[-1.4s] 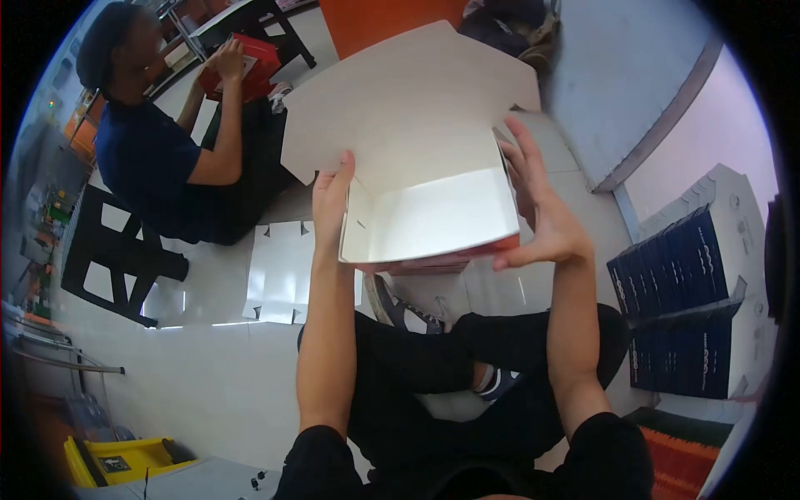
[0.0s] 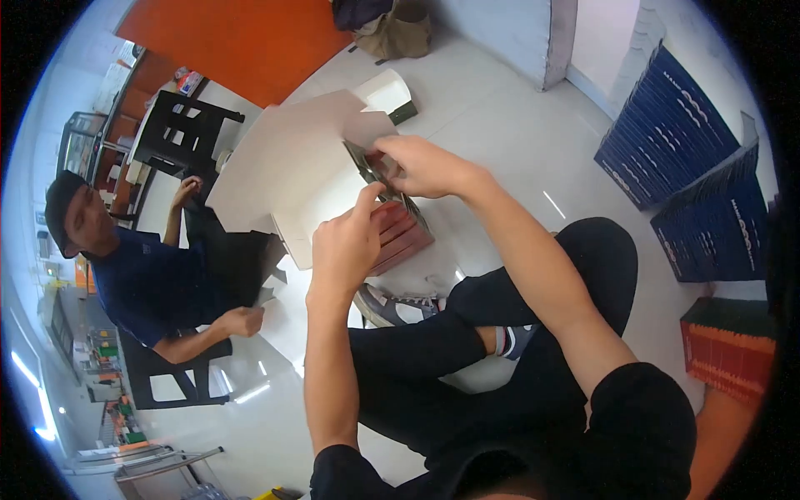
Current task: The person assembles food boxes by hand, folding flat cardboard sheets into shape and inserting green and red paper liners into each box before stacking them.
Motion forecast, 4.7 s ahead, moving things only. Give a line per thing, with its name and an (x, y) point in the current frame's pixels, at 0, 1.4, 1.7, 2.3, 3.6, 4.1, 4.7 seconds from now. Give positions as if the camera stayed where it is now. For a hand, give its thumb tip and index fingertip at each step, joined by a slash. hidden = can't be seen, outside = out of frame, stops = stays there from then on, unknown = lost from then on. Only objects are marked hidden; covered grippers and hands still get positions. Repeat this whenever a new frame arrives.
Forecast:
red and green food box with white interior: (319, 187) (323, 196) (320, 207) (319, 207) (322, 205) (324, 204) (328, 202)
stack of nested red food boxes: (394, 235) (368, 247) stops
left hand: (378, 211)/(381, 186) (283, 204)/(275, 199) (277, 219)/(274, 224) (275, 214)/(274, 213) (280, 218)/(281, 220) (284, 225)/(283, 224) (288, 219)/(288, 230)
right hand: (397, 176)/(375, 156) (384, 182)/(386, 173) (387, 180)/(387, 175) (382, 180)/(382, 173) (378, 175)/(386, 172) (373, 176)/(377, 179) (378, 167)/(386, 173)

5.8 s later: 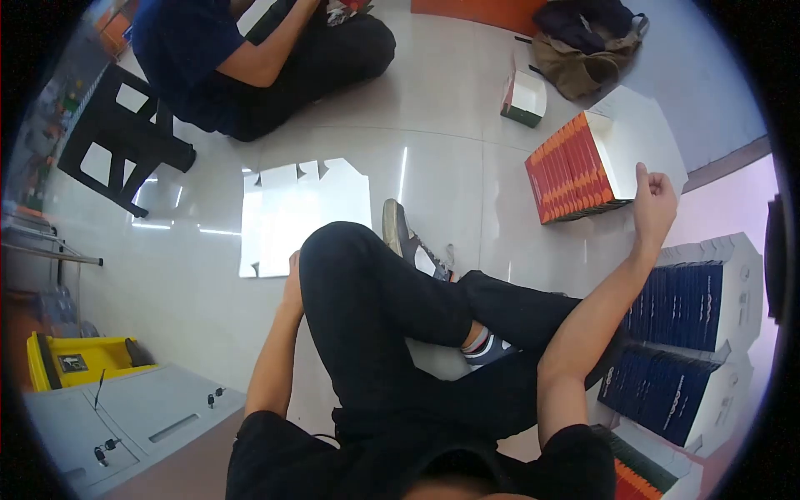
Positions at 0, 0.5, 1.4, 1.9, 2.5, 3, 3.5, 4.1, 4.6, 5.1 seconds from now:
red and green food box with white interior: (300, 212) (296, 195) (371, 75) (419, 94) (434, 104) (447, 124) (455, 143) (443, 137) (673, 121) (228, 310)
left hand: (322, 270)/(319, 256) (284, 231)/(291, 222) (441, 184)/(428, 133) (360, 177)/(361, 150) (434, 179)/(433, 158) (436, 174)/(442, 173) (447, 219)/(455, 207) (487, 217)/(475, 175) (466, 203)/(462, 193) (478, 261)/(479, 241)
right hand: (640, 162)/(643, 180) (631, 156)/(633, 169) (507, 171)/(504, 144) (557, 154)/(544, 139) (575, 146)/(557, 136) (581, 220)/(548, 173) (546, 204)/(542, 211) (509, 205)/(524, 211) (703, 178)/(704, 175) (230, 277)/(201, 290)

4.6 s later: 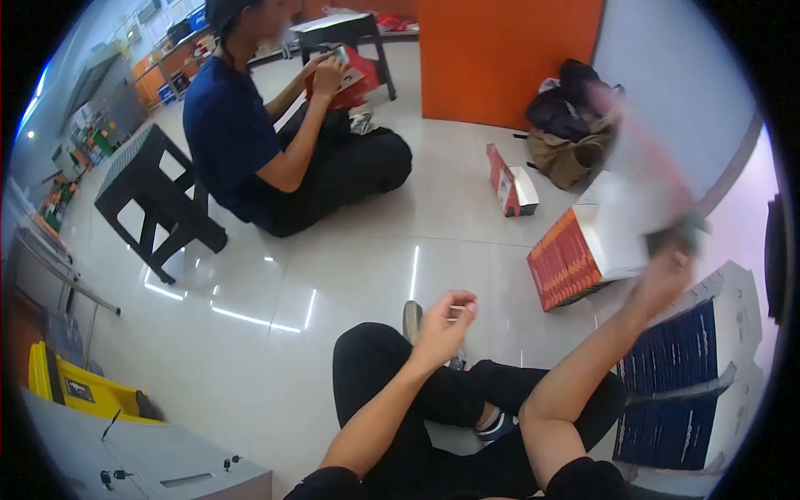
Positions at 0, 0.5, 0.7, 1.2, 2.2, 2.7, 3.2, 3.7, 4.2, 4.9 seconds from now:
red and green food box with white interior: (650, 187) (241, 378) (241, 349) (495, 234) (421, 271) (402, 279) (415, 285) (428, 281) (422, 283) (419, 285)
left hand: (473, 302)/(470, 293) (486, 349)/(486, 332) (487, 375)/(493, 354) (493, 334)/(495, 333) (465, 302)/(454, 284) (394, 262)/(398, 259) (407, 273)/(410, 262) (408, 269)/(412, 263) (412, 275)/(417, 268) (423, 282)/(427, 272)
right hand: (671, 236)/(673, 232) (267, 356)/(238, 364) (289, 321)/(251, 313) (511, 276)/(516, 249) (471, 302)/(461, 289) (459, 331)/(452, 295) (477, 305)/(468, 287) (481, 309)/(470, 294) (478, 314)/(472, 300) (481, 318)/(473, 304)

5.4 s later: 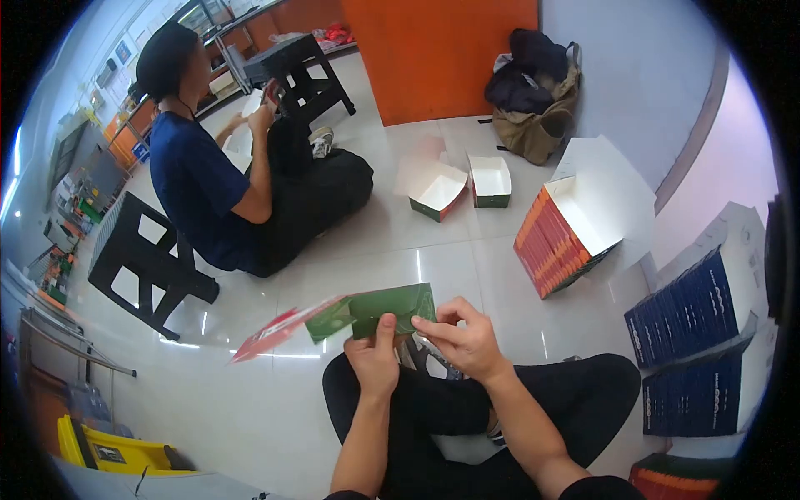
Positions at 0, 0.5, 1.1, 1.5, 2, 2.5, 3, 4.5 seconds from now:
red and green food box with white interior: (369, 312) (342, 345) (341, 353) (354, 362) (342, 352) (359, 345) (372, 340) (440, 291)
left hand: (385, 312)/(386, 303) (410, 327)/(401, 313) (409, 335)/(390, 315) (413, 341)/(391, 317) (423, 343)/(401, 313) (429, 350)/(408, 312) (412, 337)/(391, 295) (410, 329)/(420, 292)
right hand: (426, 329)/(415, 317) (420, 330)/(416, 316) (397, 367)/(393, 366) (398, 346)/(401, 337) (406, 346)/(396, 337) (414, 343)/(410, 317) (420, 341)/(407, 314) (456, 292)/(443, 281)

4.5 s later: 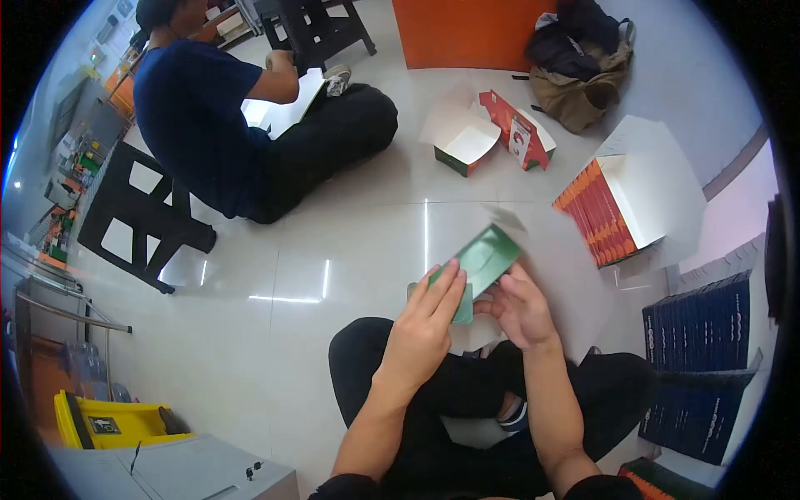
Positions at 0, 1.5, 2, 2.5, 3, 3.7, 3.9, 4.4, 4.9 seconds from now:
stack of nested red food boxes: (598, 215) (598, 215) (598, 215) (598, 215) (598, 215) (598, 215) (598, 215) (598, 215) (594, 233)
red and green food box with white interior: (481, 265) (477, 283) (485, 275) (488, 260) (487, 268) (505, 275) (497, 278) (427, 229) (654, 227)
left hand: (440, 306)/(458, 264) (455, 309)/(431, 255) (443, 294)/(430, 264) (447, 294)/(432, 264) (436, 288)/(420, 261) unknown
right hand: (501, 269)/(484, 252) (490, 291)/(476, 272) (487, 297)/(491, 252) (503, 271)/(506, 254) (494, 277)/(503, 288) (486, 281)/(498, 290) (475, 282)/(486, 290) (521, 329)/(549, 256) (648, 321)/(700, 238)

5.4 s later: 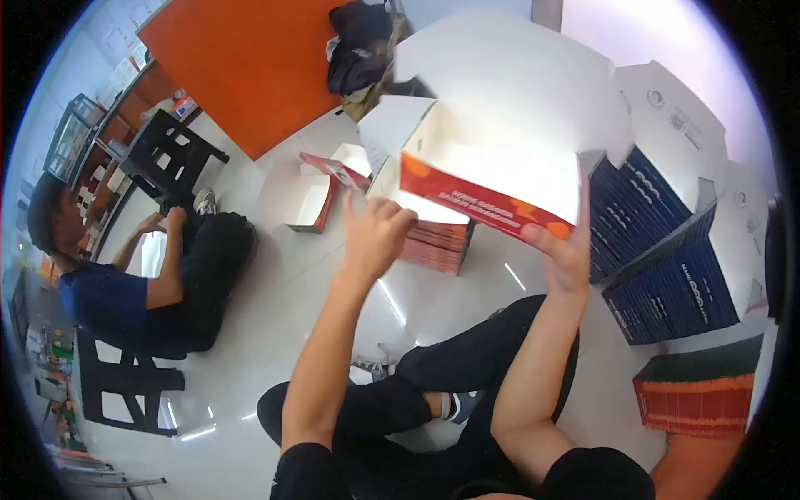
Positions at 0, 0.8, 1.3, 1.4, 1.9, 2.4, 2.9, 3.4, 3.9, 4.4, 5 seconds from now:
red and green food box with white interior: (394, 150) (298, 262) hidden hidden hidden hidden hidden hidden hidden hidden hidden
stack of nested red food boxes: (431, 235) (386, 301) (386, 301) (386, 301) (386, 301) (386, 301) (386, 301) (369, 302) (364, 302) (353, 304) (427, 298)
red and green food box with white interior: (500, 150) (371, 223) (346, 241) (350, 244) (348, 234) (343, 232) (335, 229) (331, 230) (346, 244) (335, 252) (390, 251)
left hand: (405, 218)/(410, 216) (307, 297)/(299, 271) (318, 291)/(306, 274) (317, 296)/(292, 279) (389, 282)/(398, 255) (369, 286)/(389, 268) (400, 250)/(377, 222) (378, 234)/(364, 245) (348, 221)/(336, 239) (292, 256)/(290, 266) (340, 272)/(342, 274)
right hand: (519, 228)/(563, 152) (420, 290)/(432, 178) (391, 286)/(406, 205) (390, 288)/(404, 207) (422, 251)/(402, 217) (408, 264)/(395, 226) (401, 248)/(404, 224) (396, 250)/(404, 247) (397, 250)/(403, 246) (384, 239)/(392, 223) (446, 229)/(444, 211)

